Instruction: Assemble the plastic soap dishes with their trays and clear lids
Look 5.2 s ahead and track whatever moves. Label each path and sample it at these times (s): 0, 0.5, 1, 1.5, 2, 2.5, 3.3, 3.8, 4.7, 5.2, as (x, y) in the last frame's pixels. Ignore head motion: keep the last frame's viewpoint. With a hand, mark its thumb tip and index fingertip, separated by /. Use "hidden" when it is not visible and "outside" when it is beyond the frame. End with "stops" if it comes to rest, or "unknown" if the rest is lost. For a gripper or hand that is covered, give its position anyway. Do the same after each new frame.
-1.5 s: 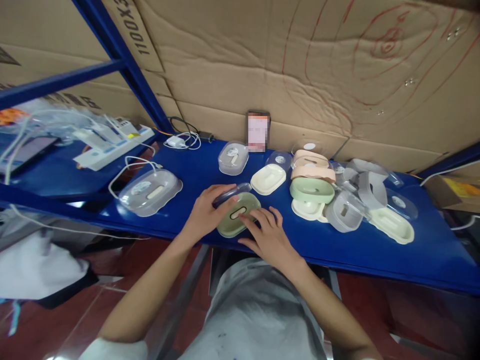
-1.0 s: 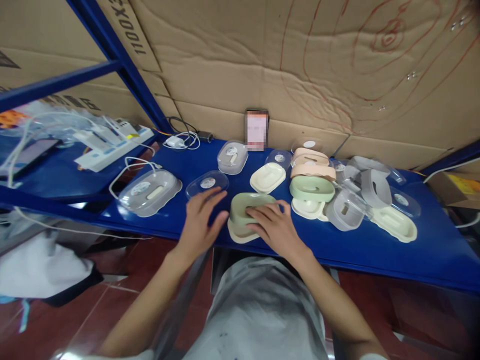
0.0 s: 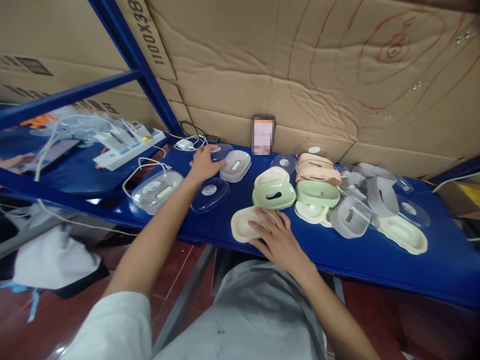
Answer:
green slotted soap dish insert: (274, 195) (274, 195) (274, 195) (274, 195) (274, 195) (274, 195) (274, 195) (274, 195) (277, 218) (265, 228)
cream soap dish tray: (247, 224) (247, 224) (247, 224) (247, 224) (247, 224) (247, 224) (247, 224) (247, 224) (258, 234) (261, 239)
clear lid with sticker: (223, 157) (206, 157) stops
grey slotted soap dish insert: (159, 193) (159, 193) (159, 193) (172, 192) (178, 190) (182, 187) (195, 184) (227, 173) (274, 162) (274, 162)
clear lid with sticker: (155, 187) (155, 187) (155, 187) (168, 186) (176, 184) (175, 183) (188, 176) (193, 182) stops
cream soap dish tray: hidden hidden hidden hidden hidden (185, 198) (193, 196) (226, 191) stops
right hand: (251, 241)/(249, 225) (252, 239)/(250, 225) (254, 238)/(250, 224) (254, 237)/(250, 224) (254, 237)/(251, 223) (193, 219)/(181, 208) (198, 196)/(196, 192) (229, 179)/(224, 175) (291, 238)/(281, 227) (274, 253)/(261, 240)

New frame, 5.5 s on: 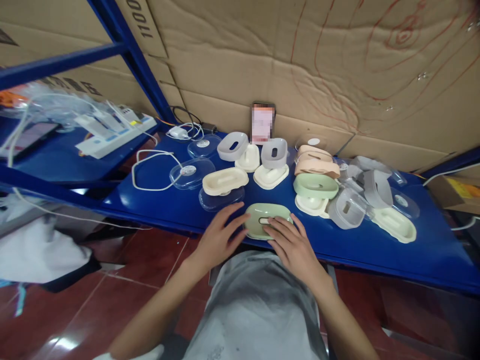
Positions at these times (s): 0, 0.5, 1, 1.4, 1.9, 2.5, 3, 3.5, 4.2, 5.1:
green slotted soap dish insert: (268, 220) (275, 219) (275, 219) (275, 219) (275, 219) (283, 221) (282, 222) (280, 219) (276, 212) (257, 200)
clear lid with sticker: (221, 198) (227, 194) (224, 210) (230, 209) (232, 215) (280, 216) (279, 219) (280, 216) (278, 209) (258, 197)
cream soap dish tray: (225, 181) (228, 178) (228, 184) (228, 184) (228, 184) (228, 184) (228, 184) (228, 184) (228, 184) (210, 210)
left hand: (243, 227)/(250, 215) (220, 191)/(216, 179) (219, 237)/(221, 220) (226, 235)/(225, 223) (221, 238)/(227, 227) (266, 236)/(275, 223) (266, 239)/(266, 230) (266, 236)/(270, 225) (198, 192)/(190, 171) (205, 229)/(206, 225)
right hand: (272, 241)/(260, 228) (277, 235)/(267, 220) (276, 240)/(274, 218) (278, 240)/(283, 211) (284, 241)/(290, 211) (292, 239)/(293, 214) (293, 241)/(289, 223) (291, 240)/(290, 219) (281, 232)/(283, 212) (268, 221)/(265, 200)

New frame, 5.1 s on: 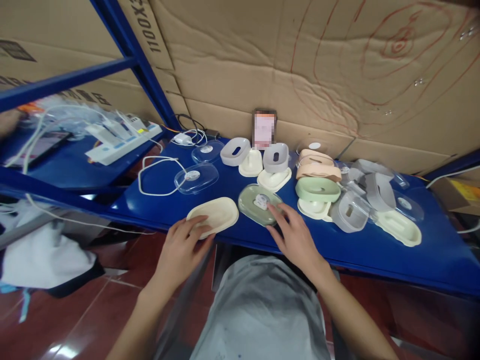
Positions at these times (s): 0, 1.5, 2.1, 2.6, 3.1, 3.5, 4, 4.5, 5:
green slotted soap dish insert: (260, 205) (232, 183) stops
clear lid with sticker: (261, 202) (233, 179) stops
grey slotted soap dish insert: (276, 157) (276, 179) (266, 216) (276, 218) (276, 218) (276, 218) (276, 218) (279, 219) (280, 218)
cream soap dish tray: (275, 180) (265, 214) (266, 229) hidden hidden hidden hidden hidden hidden
clear lid with sticker: hidden (286, 162) (286, 162) (286, 162) (286, 162) (285, 162) (282, 210) (281, 215) (281, 215)
left hand: (209, 234)/(210, 230) (248, 236)/(253, 227) (247, 229)/(252, 224) (239, 160)/(237, 153) (249, 159)/(250, 153) (288, 173)/(285, 158) (260, 228)/(280, 210) (271, 237)/(282, 208) (273, 234)/(284, 209)
right hand: (271, 226)/(268, 204) (279, 194)/(276, 186) (281, 236)/(270, 227) (282, 241)/(276, 230) (286, 237)/(279, 226) (286, 238)/(282, 222) (287, 237)/(292, 212) (288, 238)/(288, 220) (289, 235)/(294, 214)

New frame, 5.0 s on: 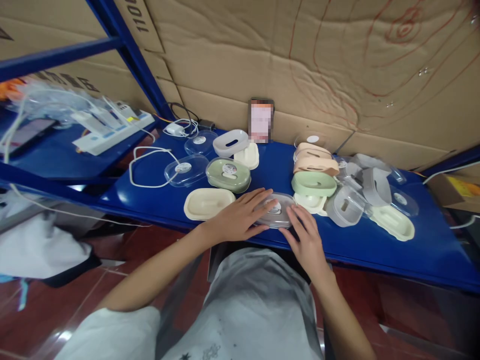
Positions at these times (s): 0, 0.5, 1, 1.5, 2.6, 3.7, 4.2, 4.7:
cream soap dish tray: (247, 156) (247, 156) (247, 156) (247, 156) (242, 155) (254, 169) (256, 191) (271, 234)
grey slotted soap dish insert: (274, 211) (277, 209) (271, 186) stops
cream soap dish tray: (209, 204) (209, 204) (210, 205) (211, 206) (224, 212) (229, 209) (222, 199) (222, 199)
clear lid with sticker: (274, 208) (277, 205) (271, 181) stops
left hand: (267, 227)/(279, 202) (270, 226)/(282, 200) (205, 209)/(204, 192) (210, 221)/(211, 205) (221, 228)/(221, 209) (226, 223)/(230, 208) (234, 215)/(242, 203) (253, 247)/(263, 246)
right hand: (283, 228)/(289, 207) (283, 227)/(286, 202) (268, 200)/(279, 176) (238, 188)/(233, 175) (234, 156)/(242, 149) (259, 168)/(257, 162) (268, 197)/(260, 193) (246, 155)/(233, 149)

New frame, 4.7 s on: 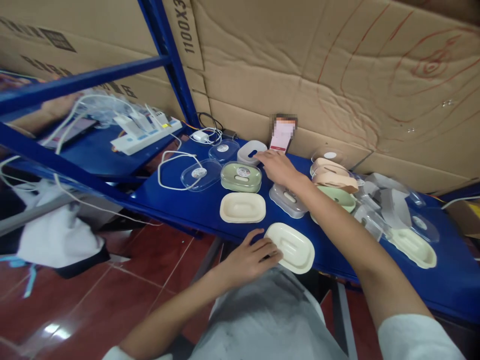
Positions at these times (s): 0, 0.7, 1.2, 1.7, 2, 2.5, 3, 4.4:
grey slotted soap dish insert: (252, 153) (303, 232) (288, 237) (288, 236) (290, 233) (291, 231) (296, 231) (263, 193)
cream soap dish tray: (289, 247) (280, 244) (285, 254) hidden hidden hidden hidden hidden
clear lid with sticker: (201, 175) (201, 175) (201, 175) (201, 175) (204, 175) (280, 219) (298, 226) (264, 188)
cream soap dish tray: (243, 208) (243, 208) (243, 208) (243, 208) (243, 208) (243, 208) (243, 208) (274, 229)
left hand: (271, 258)/(281, 258) (273, 258)/(275, 240) (272, 255)/(272, 246) (242, 219)/(248, 212) (207, 182)/(200, 170) (268, 242)/(274, 226) (285, 245)/(298, 226) (268, 249)/(276, 238)
right hand: (268, 166)/(255, 160) (303, 256)/(296, 232) (289, 261)/(283, 242) (296, 260)/(287, 243) (298, 256)/(291, 238) (299, 256)/(317, 228) (307, 250)/(310, 226) (307, 239)/(301, 221)

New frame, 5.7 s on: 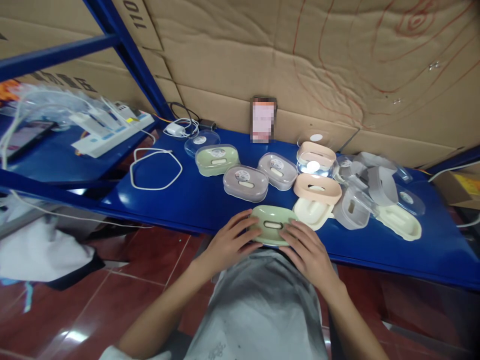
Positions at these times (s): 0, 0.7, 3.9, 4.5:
clear lid with sticker: (201, 143) hidden (273, 214) (276, 214)
green slotted soap dish insert: (273, 225) (272, 224) (278, 203) (279, 216)
right hand: (284, 249)/(278, 233) (281, 246)/(277, 229) (294, 233)/(288, 219) (311, 221)/(306, 214)

